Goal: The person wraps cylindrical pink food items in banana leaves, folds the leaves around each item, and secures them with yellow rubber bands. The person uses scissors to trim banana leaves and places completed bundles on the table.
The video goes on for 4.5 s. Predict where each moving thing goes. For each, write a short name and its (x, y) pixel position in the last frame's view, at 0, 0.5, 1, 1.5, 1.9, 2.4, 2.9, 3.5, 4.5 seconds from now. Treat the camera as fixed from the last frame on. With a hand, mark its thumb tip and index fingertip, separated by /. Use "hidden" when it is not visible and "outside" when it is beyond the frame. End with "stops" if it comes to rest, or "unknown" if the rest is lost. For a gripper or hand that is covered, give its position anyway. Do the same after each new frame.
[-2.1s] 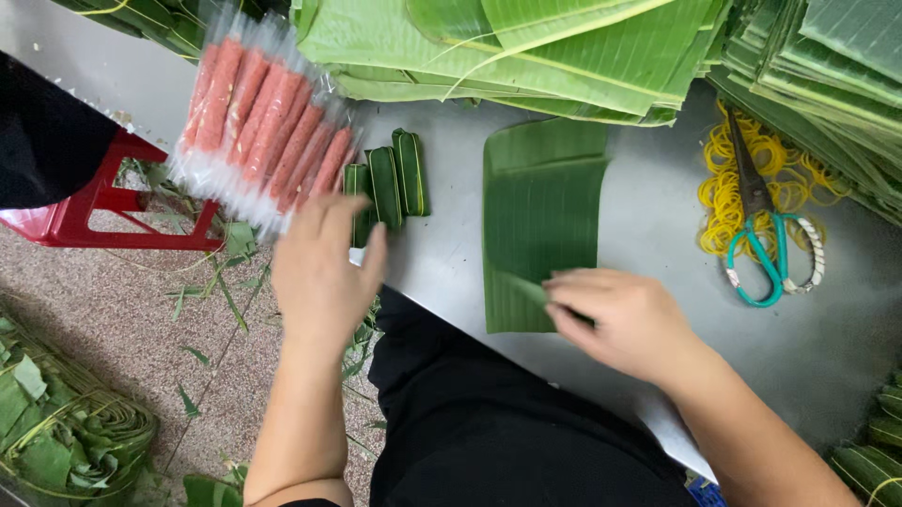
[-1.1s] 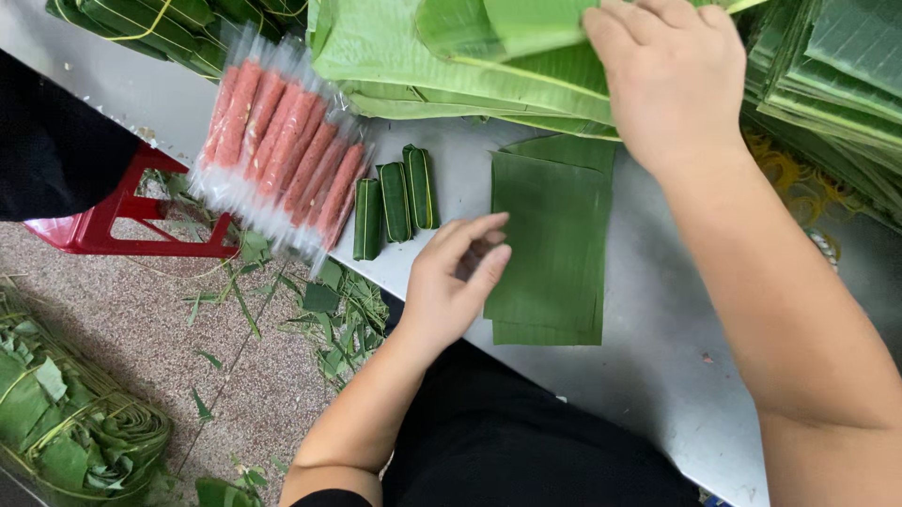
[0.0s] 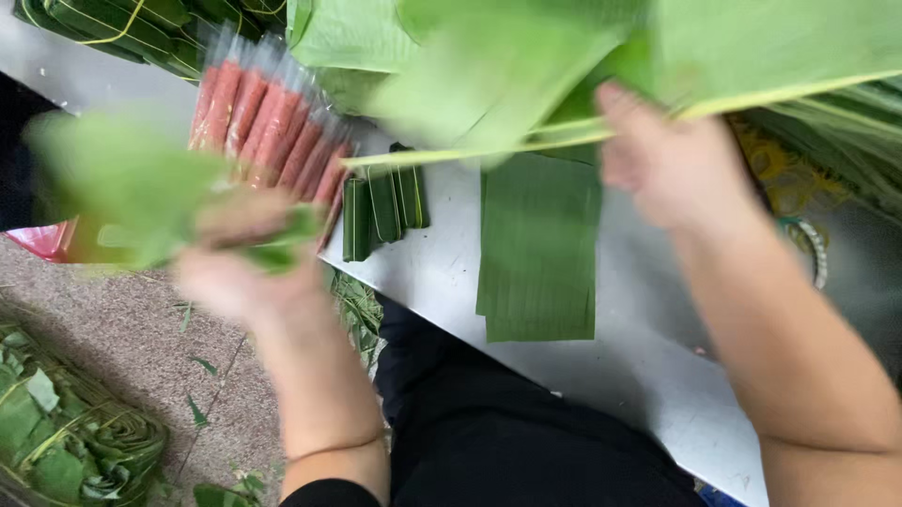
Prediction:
large banana leaf with pale rib: (676, 63) (653, 80) (564, 21) stops
bunch of light green leaf pieces: (141, 190) (388, 135) (360, 169) (338, 182) (358, 204) (146, 271) (177, 264) (545, 276) (535, 277)
narrow banana leaf strip: hidden hidden hidden (518, 200) (500, 217) (524, 175) (678, 164) hidden hidden
left hand: (203, 204)/(229, 205) (412, 173)/(437, 151) (398, 215)/(407, 172) (391, 209)/(410, 189) (369, 205)/(383, 162) (133, 268)/(124, 208) (182, 255)/(165, 215) (525, 312)/(555, 292) (507, 285)/(504, 264)
right hand: (589, 106)/(592, 117) (538, 164)/(537, 161) (606, 41)/(577, 56) (568, 256)/(548, 252) (510, 267)/(506, 242) (512, 245)/(499, 248) (576, 212)/(581, 233) (522, 274)/(511, 245) (548, 287)/(536, 259)

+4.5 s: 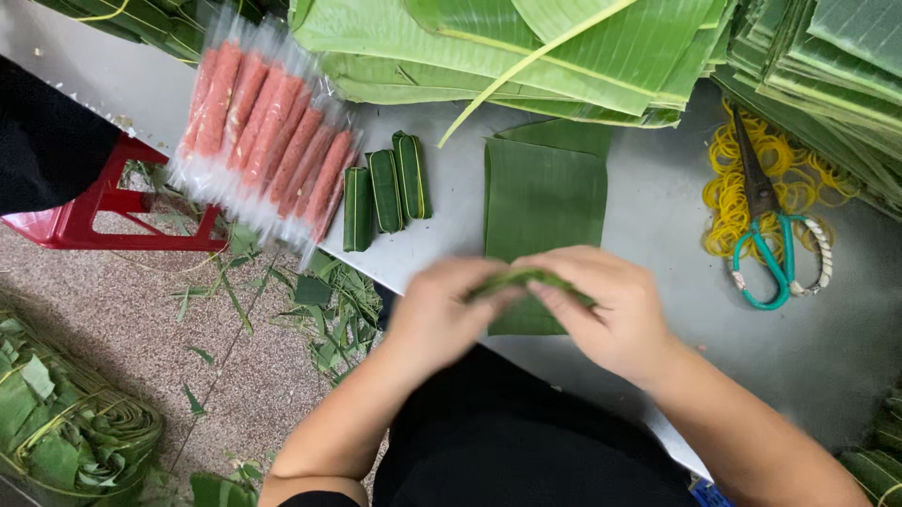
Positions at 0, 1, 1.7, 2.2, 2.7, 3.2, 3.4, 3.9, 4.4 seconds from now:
bunch of light green leaf pieces: (528, 282) (538, 215) (549, 217) stops
pink meat stick in clear plastic: hidden (340, 171) (516, 249) (531, 255) (529, 268) (530, 265) (530, 265) (524, 266) (537, 264)
left hand: (501, 285)/(498, 264) (345, 195)/(320, 172) (529, 251)/(534, 249) (499, 259)/(502, 235) (501, 270)/(502, 252) (523, 262)/(523, 243) (516, 259)/(516, 236) (506, 277)/(512, 257) (502, 261)/(479, 271)
right hand: (542, 288)/(530, 259) (527, 296)/(503, 264) (556, 275)/(544, 248) (575, 285)/(555, 263) (576, 294)/(563, 273) (568, 266)/(558, 262) (553, 284)/(549, 262) (565, 279)/(548, 269) (571, 266)/(581, 274)

